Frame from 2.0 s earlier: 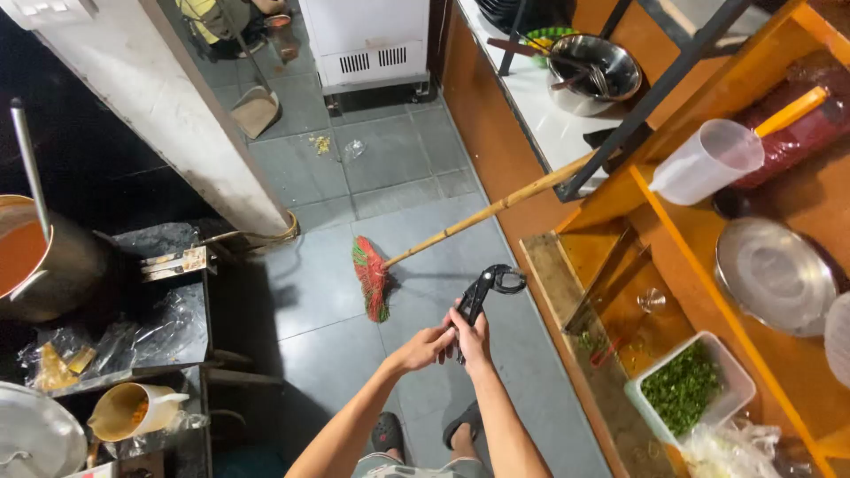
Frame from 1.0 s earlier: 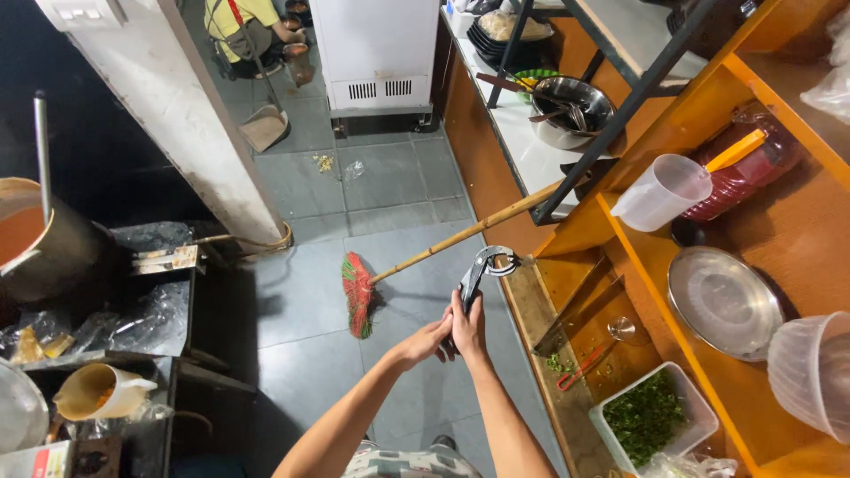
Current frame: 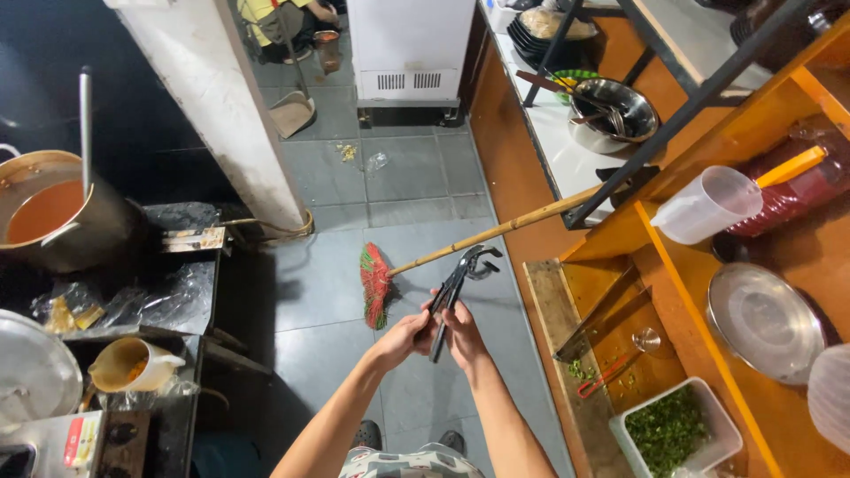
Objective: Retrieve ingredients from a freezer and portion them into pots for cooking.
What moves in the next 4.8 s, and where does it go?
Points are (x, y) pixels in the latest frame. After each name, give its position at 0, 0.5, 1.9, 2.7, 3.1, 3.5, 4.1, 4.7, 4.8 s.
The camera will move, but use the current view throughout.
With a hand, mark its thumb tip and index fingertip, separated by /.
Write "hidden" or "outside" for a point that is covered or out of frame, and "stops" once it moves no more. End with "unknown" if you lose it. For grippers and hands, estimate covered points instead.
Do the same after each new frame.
black metal pot-gripper pliers: (454, 285) (439, 288) (555, 144) (586, 127) (600, 108) (607, 123) (609, 121) (610, 135) (609, 142)
left hand: (426, 308)/(433, 332) (430, 336)/(438, 324) (535, 186)/(516, 174) (550, 166)/(539, 154) (576, 124)/(570, 129) (613, 119)/(608, 130) (592, 118)/(596, 113) (602, 138)/(615, 130) (609, 141)/(618, 135)
right hand: (452, 314)/(434, 291) (426, 304)/(433, 292) (527, 178)/(533, 176) (572, 168)/(567, 168) (582, 147)/(589, 149) (604, 147)/(610, 144) (596, 139)/(617, 136) (620, 162)/(617, 159) (623, 179)/(615, 171)

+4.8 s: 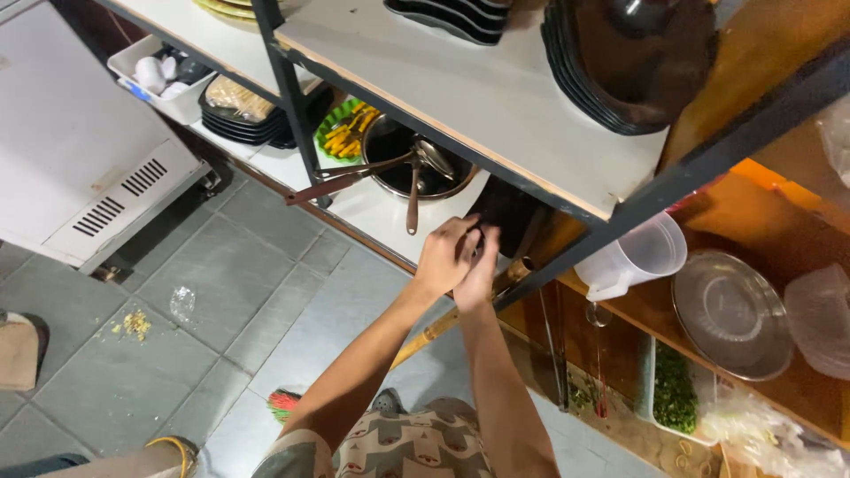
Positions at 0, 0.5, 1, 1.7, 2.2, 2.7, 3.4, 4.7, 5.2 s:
black metal pot-gripper pliers: (475, 236) (472, 242) (472, 219) (465, 218) stops
long steel tongs: (552, 345) (552, 345) (552, 345) (552, 345) (552, 345) (552, 345) (552, 345) (556, 341) outside
small red-handled strainer: (599, 356) (599, 356) (599, 356) (599, 356) (599, 356) (599, 356) (599, 356) (620, 363) outside
left hand: (474, 233)/(476, 218) (452, 244)/(457, 253) (436, 224)/(458, 234) (419, 275)/(428, 276) (408, 381)/(402, 375) (532, 438)/(521, 430) (593, 460)/(582, 454) (546, 382)/(532, 376) outside
right hand: (503, 237)/(481, 223) (463, 236)/(481, 235) (451, 237)/(471, 232) (409, 286)/(417, 281) (413, 419)/(419, 413) (550, 464)/(552, 451) (620, 460)/(618, 452) (603, 397)/(609, 394) outside

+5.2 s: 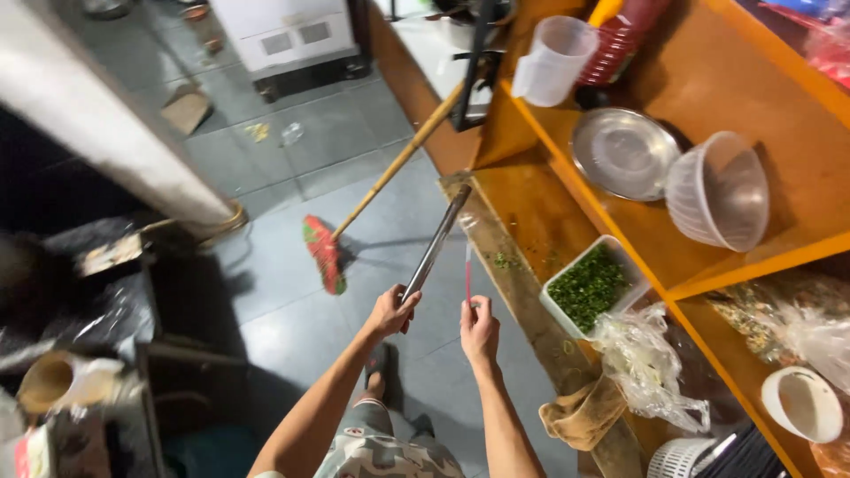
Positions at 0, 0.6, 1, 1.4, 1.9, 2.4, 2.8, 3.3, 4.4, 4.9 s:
long steel tongs: (433, 248) (304, 276) (249, 247) (230, 196) (199, 98) (161, 10) outside outside outside outside
small red-handled strainer: (469, 272) (335, 259) (291, 244) (256, 183) (213, 102) (197, 20) outside outside outside outside
left hand: (420, 294)/(412, 300) (307, 317)/(307, 322) (263, 293)/(268, 300) (247, 235)/(251, 242) (219, 144)/(221, 154) (181, 58)/(189, 62) (152, 14)/(162, 21) outside outside outside
right hand: (461, 304)/(468, 304) (347, 300)/(357, 308) (303, 284)/(309, 287) (273, 224)/(276, 226) (235, 128)/(237, 132) (207, 49)/(208, 52) outside outside outside outside

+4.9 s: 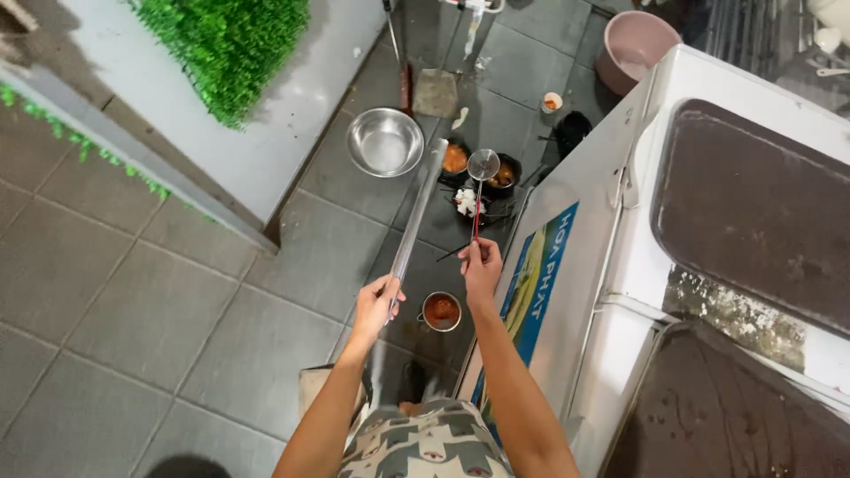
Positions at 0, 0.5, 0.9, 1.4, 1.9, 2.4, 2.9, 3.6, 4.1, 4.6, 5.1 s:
long steel tongs: (416, 219) (428, 168) (421, 118) (455, 93) (466, 134) (480, 165) (482, 167) (498, 135) (573, 111) (532, 294) outside
small red-handled strainer: (478, 202) (466, 159) (467, 123) (478, 135) (493, 150) (497, 177) (491, 183) (494, 182) (494, 182) (494, 182) hidden
left hand: (396, 282)/(402, 290) (397, 214)/(403, 218) (382, 151)/(383, 158) (420, 114)/(423, 121) (444, 141)/(442, 151) (457, 171)/(458, 177) (461, 172)/(461, 175) (473, 149)/(474, 151) (509, 131)/(516, 131) (456, 257)/(469, 269) (368, 398)/(370, 404)
right hand: (475, 242)/(470, 243) (469, 186)/(465, 187) (457, 149)/(456, 150) (470, 143)/(467, 145) (479, 164)/(475, 166) (481, 190)/(481, 190) (480, 189)/(481, 191) (475, 160)/(472, 162) (524, 109)/(522, 109) (473, 240)/(481, 250) (363, 412)/(363, 431)

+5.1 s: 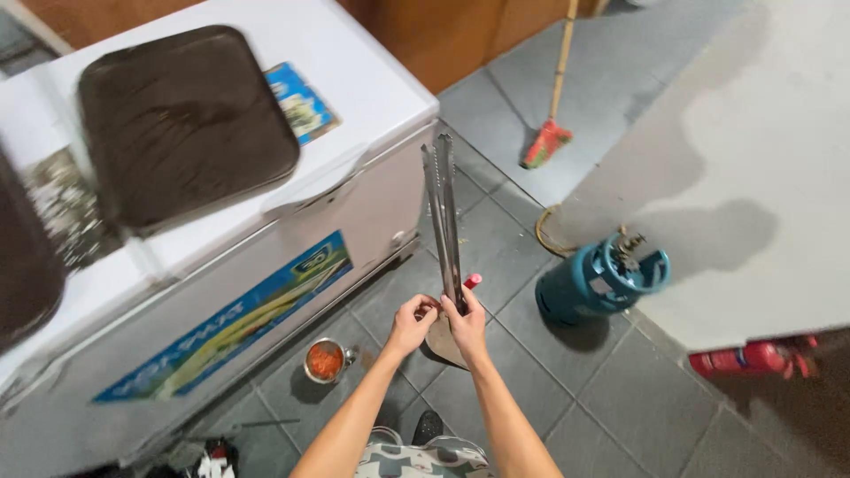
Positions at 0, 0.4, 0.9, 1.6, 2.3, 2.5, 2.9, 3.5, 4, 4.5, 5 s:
long steel tongs: (445, 223) (537, 193) (579, 155) (567, 52) outside outside outside outside outside outside outside
bamboo-handled broom with red and green head: (562, 66) (562, 66) (562, 66) (562, 66) (562, 66) (562, 66) (562, 66) (512, 58) (532, 66) (554, 61) (551, 49)
left hand: (435, 310)/(436, 305) (500, 272)/(501, 266) (578, 203)/(573, 204) (559, 96)/(557, 101) (598, 4)/(594, 17) (609, 9)/(601, 21) outside outside outside outside outside
right hand: (444, 298)/(448, 286) (515, 263)/(512, 261) (573, 218)/(568, 216) (565, 91)/(559, 89) (618, 4)/(614, 4) outside outside outside outside outside outside

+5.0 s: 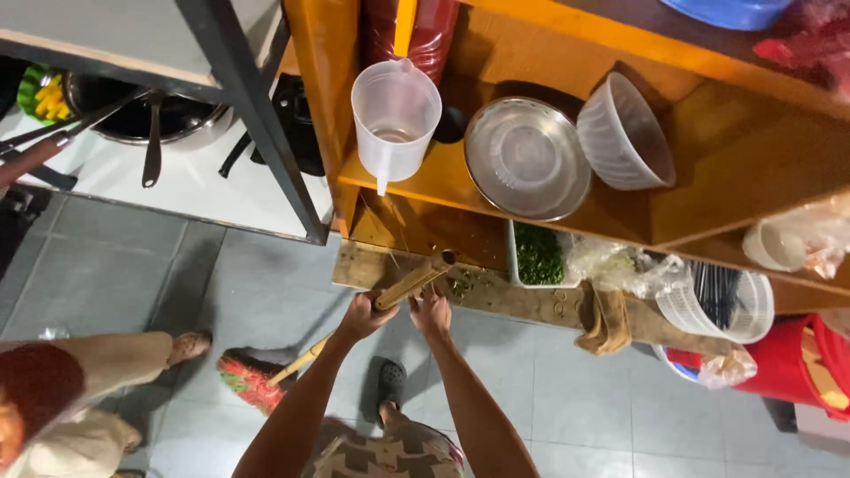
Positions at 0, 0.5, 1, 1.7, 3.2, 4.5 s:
long steel tongs: (396, 246) (396, 245) (348, 279) hidden hidden hidden
bamboo-handled broom with red and green head: (356, 323) (353, 320) (273, 304) (53, 391) outside outside
left hand: (398, 307)/(389, 302) (389, 309)/(387, 301) (278, 321)/(269, 316) (23, 382)/(3, 387) outside outside
right hand: (411, 296)/(425, 277) (384, 294)/(388, 266) (224, 299)/(239, 294) outside outside outside

